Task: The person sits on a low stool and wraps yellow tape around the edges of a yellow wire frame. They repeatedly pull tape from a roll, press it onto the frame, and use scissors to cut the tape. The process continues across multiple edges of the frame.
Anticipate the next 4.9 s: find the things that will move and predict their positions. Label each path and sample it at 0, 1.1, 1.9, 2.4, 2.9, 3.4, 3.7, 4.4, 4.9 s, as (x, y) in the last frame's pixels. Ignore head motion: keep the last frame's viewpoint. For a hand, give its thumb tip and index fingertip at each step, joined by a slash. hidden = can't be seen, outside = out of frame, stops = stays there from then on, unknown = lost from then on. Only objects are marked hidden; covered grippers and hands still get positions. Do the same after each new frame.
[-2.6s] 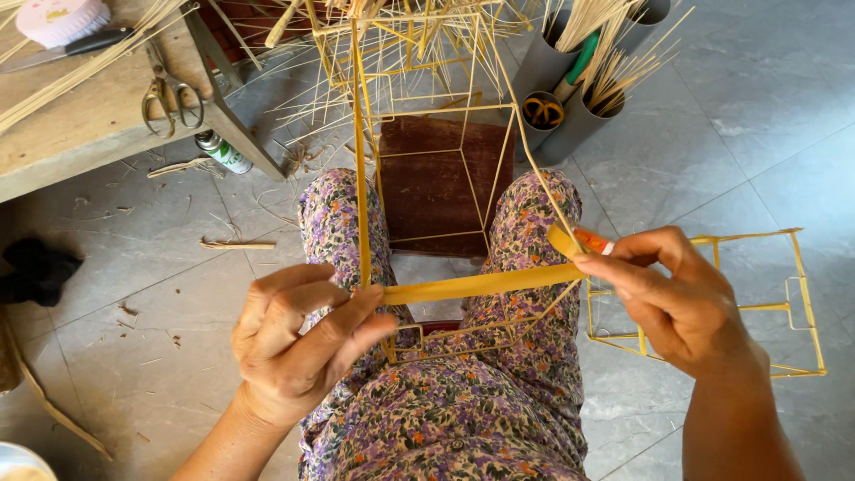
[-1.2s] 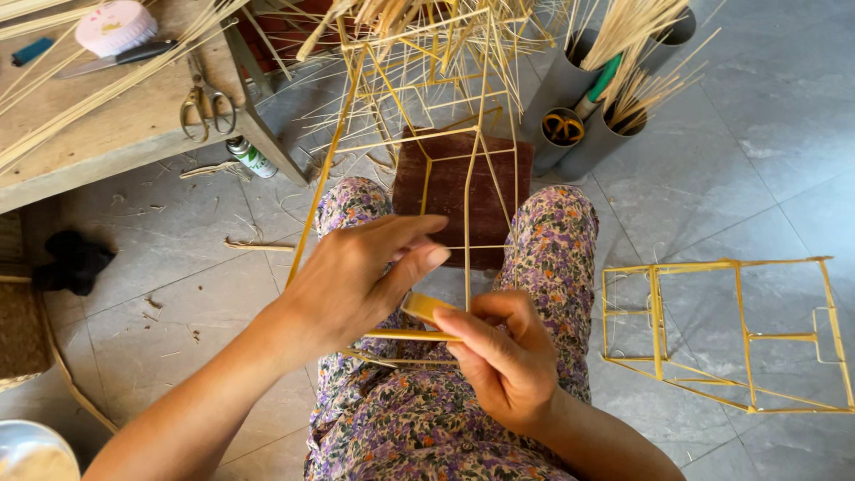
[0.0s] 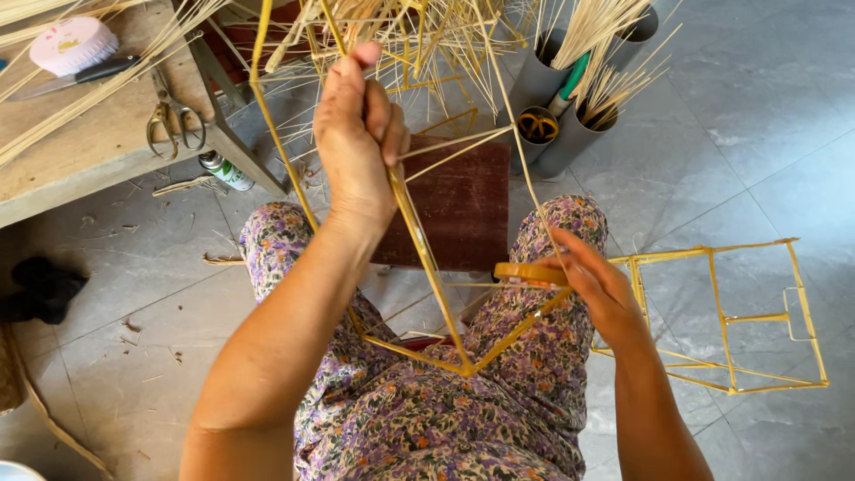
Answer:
house-shaped stick frame with yellow taped edges: (407, 174) (404, 168) (401, 166) (399, 175) (403, 173) (370, 182) (401, 196) (407, 179) (406, 170)
roll of yellow tape: (532, 274) (540, 249) (541, 252) (542, 257) (550, 257) (553, 231) (593, 200) (581, 147) (563, 116)
left hand: (340, 60)/(376, 56) (363, 121)/(382, 121) (371, 115)/(391, 114) (388, 123)/(410, 130) (387, 129)/(408, 134) (431, 136)/(422, 51) (464, 155)/(445, 139) (465, 121)/(439, 113) (457, 100)/(433, 102)
right hand: (571, 270)/(556, 233) (520, 173)/(522, 142) (517, 171)/(511, 149) (522, 168)/(517, 149) (522, 174)/(515, 170) (474, 153)/(470, 150) (478, 158)/(498, 164) (478, 126)/(507, 133) (467, 103)/(489, 114)

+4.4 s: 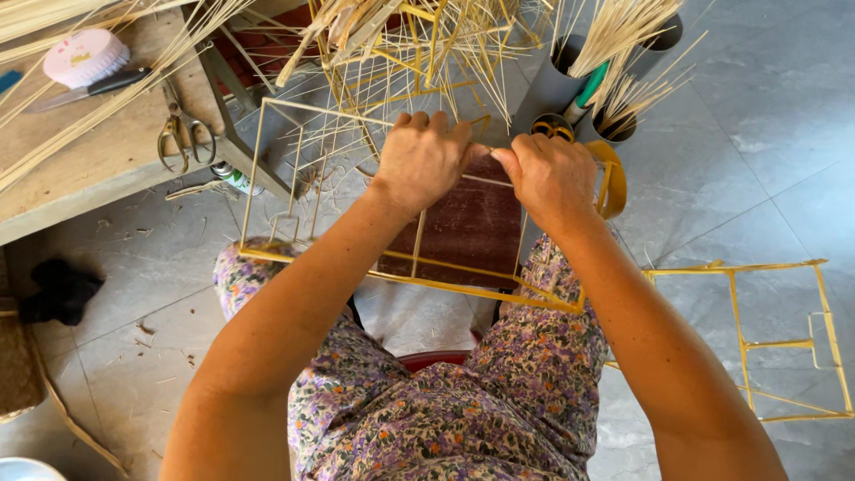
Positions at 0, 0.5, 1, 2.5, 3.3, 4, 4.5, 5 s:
house-shaped stick frame with yellow taped edges: (421, 207) (419, 195) (416, 199) (342, 280) (395, 281) (393, 279) (435, 262) (441, 255)
roll of yellow tape: (601, 180) (581, 143) (575, 143) (413, 320) (374, 320) (460, 330) (680, 315) (613, 302)
left hand: (480, 150)/(454, 140) (472, 125)/(447, 125) (472, 126)/(444, 126) (347, 413)/(337, 392) (314, 342)/(321, 336) (324, 359)/(324, 347) (315, 361)/(318, 350) (333, 362)/(333, 335)
right hand: (494, 155)/(524, 162) (482, 128)/(505, 137) (481, 129)/(502, 142) (453, 300)/(456, 280) (395, 321)/(400, 286) (501, 369)/(479, 325) (674, 343)/(698, 315) (605, 309)/(616, 291)

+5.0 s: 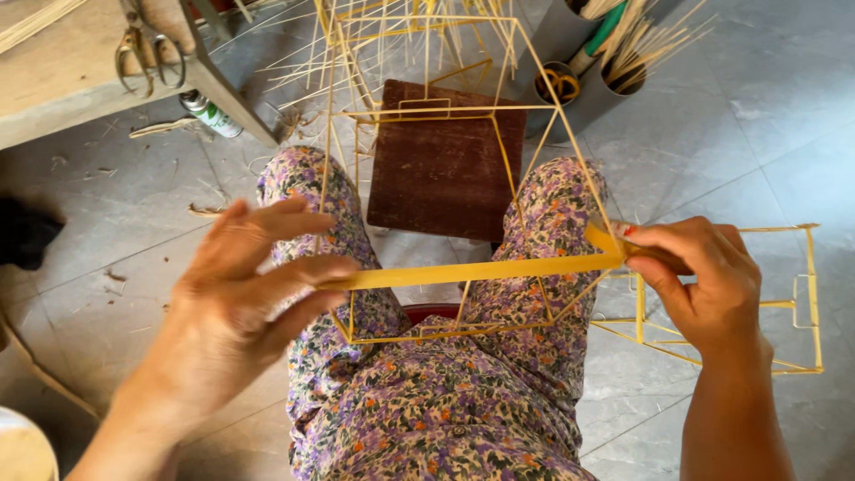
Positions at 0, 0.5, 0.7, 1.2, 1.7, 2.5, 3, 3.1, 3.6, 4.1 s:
house-shaped stick frame with yellow taped edges: (461, 187) (448, 182) (451, 182) (449, 184) (455, 177) (437, 214) (448, 193) (438, 203) (424, 205) (449, 217)
roll of yellow tape: (639, 249) (612, 246) (605, 244) (590, 249) (597, 245) (598, 288) (438, 233) (402, 236) (387, 292) (766, 261)
left hand: (339, 298)/(340, 268) (451, 278)/(454, 263) (461, 282)/(444, 277) (505, 285)/(489, 272) (434, 290)/(454, 252) (566, 373)/(524, 340) (320, 241)/(317, 212) (290, 229)/(294, 207) (284, 242)/(288, 216) (270, 236)/(268, 238)
right hand: (629, 257)/(644, 237) (582, 258)/(590, 237) (576, 255)/(590, 243) (577, 256)/(591, 242) (604, 253)/(604, 229) (586, 254)/(615, 242) (446, 256)/(486, 225) (410, 260)/(445, 237) (396, 391)/(403, 318) (752, 291)/(786, 279)

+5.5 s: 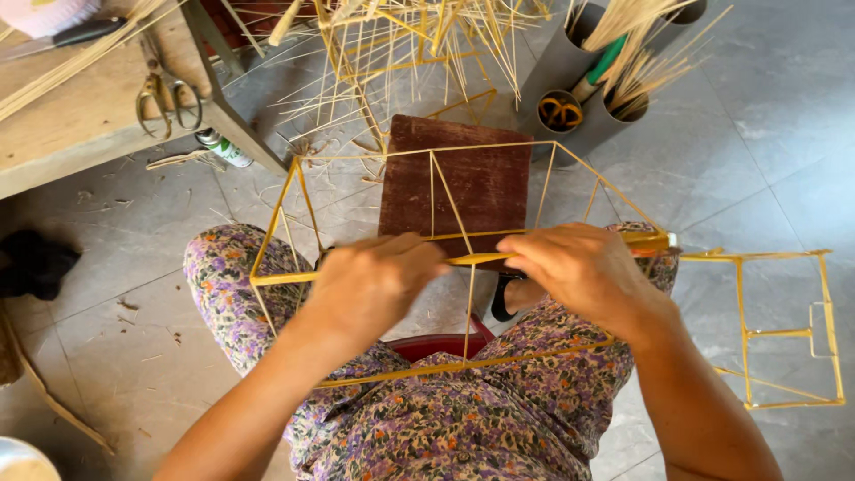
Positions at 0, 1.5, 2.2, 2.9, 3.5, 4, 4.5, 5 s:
house-shaped stick frame with yellow taped edges: (454, 254) (443, 235) (458, 277) (463, 320) (417, 284) (445, 269) (463, 263) (452, 264)
roll of yellow tape: (635, 243) (665, 257) (658, 396) (458, 423) (477, 448) (710, 391) (690, 387) (664, 351)
left hand: (445, 269)/(428, 269) (642, 255)/(649, 239) (602, 416)/(633, 416) (385, 452)/(379, 424) (331, 395)/(336, 366) (336, 377)/(331, 370) (332, 371)/(331, 370) (338, 355)/(341, 340)
right hand: (511, 262)/(508, 241) (648, 264)/(651, 223) (637, 364)/(657, 353) (456, 435)/(492, 421) outside/(504, 470) (689, 449)/(715, 420) (649, 423)/(701, 420) (632, 372)/(661, 359)

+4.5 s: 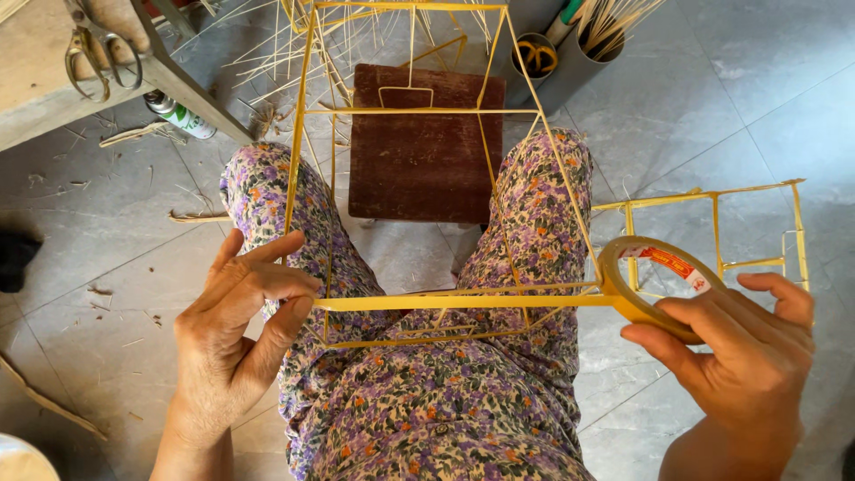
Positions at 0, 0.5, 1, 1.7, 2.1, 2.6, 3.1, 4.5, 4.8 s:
house-shaped stick frame with yellow taped edges: (434, 180) (423, 184) (420, 181) (418, 180) (421, 182) (425, 172) (397, 209) (407, 179) (399, 170)
roll of yellow tape: (663, 289) (638, 259) (590, 268) (607, 273) (560, 268) (622, 254) (555, 295) (319, 285) (654, 220)
left hand: (308, 298)/(306, 296) (312, 281)/(313, 263) (396, 292)/(400, 272) (399, 290)/(360, 293) (426, 306)/(431, 261) (573, 282)/(574, 263) (542, 430)/(493, 387) (242, 256)/(246, 225) (238, 235)/(232, 230)
right hand: (625, 328)/(673, 318) (608, 283)/(635, 267) (473, 283)/(455, 255) (503, 278)/(491, 248) (614, 295)/(632, 212) (616, 232)/(614, 224) (516, 244)/(524, 219) (330, 368)/(333, 306) (675, 299)/(657, 250)

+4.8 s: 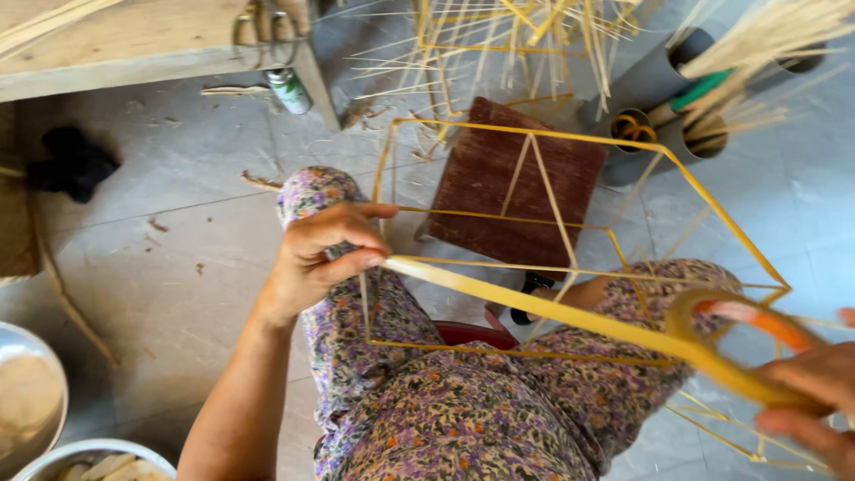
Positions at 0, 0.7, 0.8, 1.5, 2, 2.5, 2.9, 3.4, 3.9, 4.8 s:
house-shaped stick frame with yellow taped edges: (554, 247) (550, 259) (552, 260) (553, 257) (559, 250) (552, 247) (559, 246) (563, 250) (525, 239) (540, 216)
roll of yellow tape: (751, 350) outside outside (809, 306) (818, 288) (806, 284) (822, 281) (821, 284) (728, 274) (732, 303)
left hand: (383, 259)/(380, 253) (373, 257)/(368, 260) (372, 256)/(367, 259) (371, 247)/(369, 255) (405, 258)/(422, 251) (540, 268)/(540, 264) (477, 256)/(442, 250) (467, 258)/(458, 239) (681, 290)/(722, 259) (751, 298)/(764, 273)
right hand: (755, 434)/(747, 379) (817, 342)/outside (820, 334)/outside (785, 290)/(800, 307) (587, 278)/(589, 253) (565, 287)/(589, 269) (643, 266)/(654, 256) outside (758, 300)/(776, 280) (723, 305)/(751, 298)

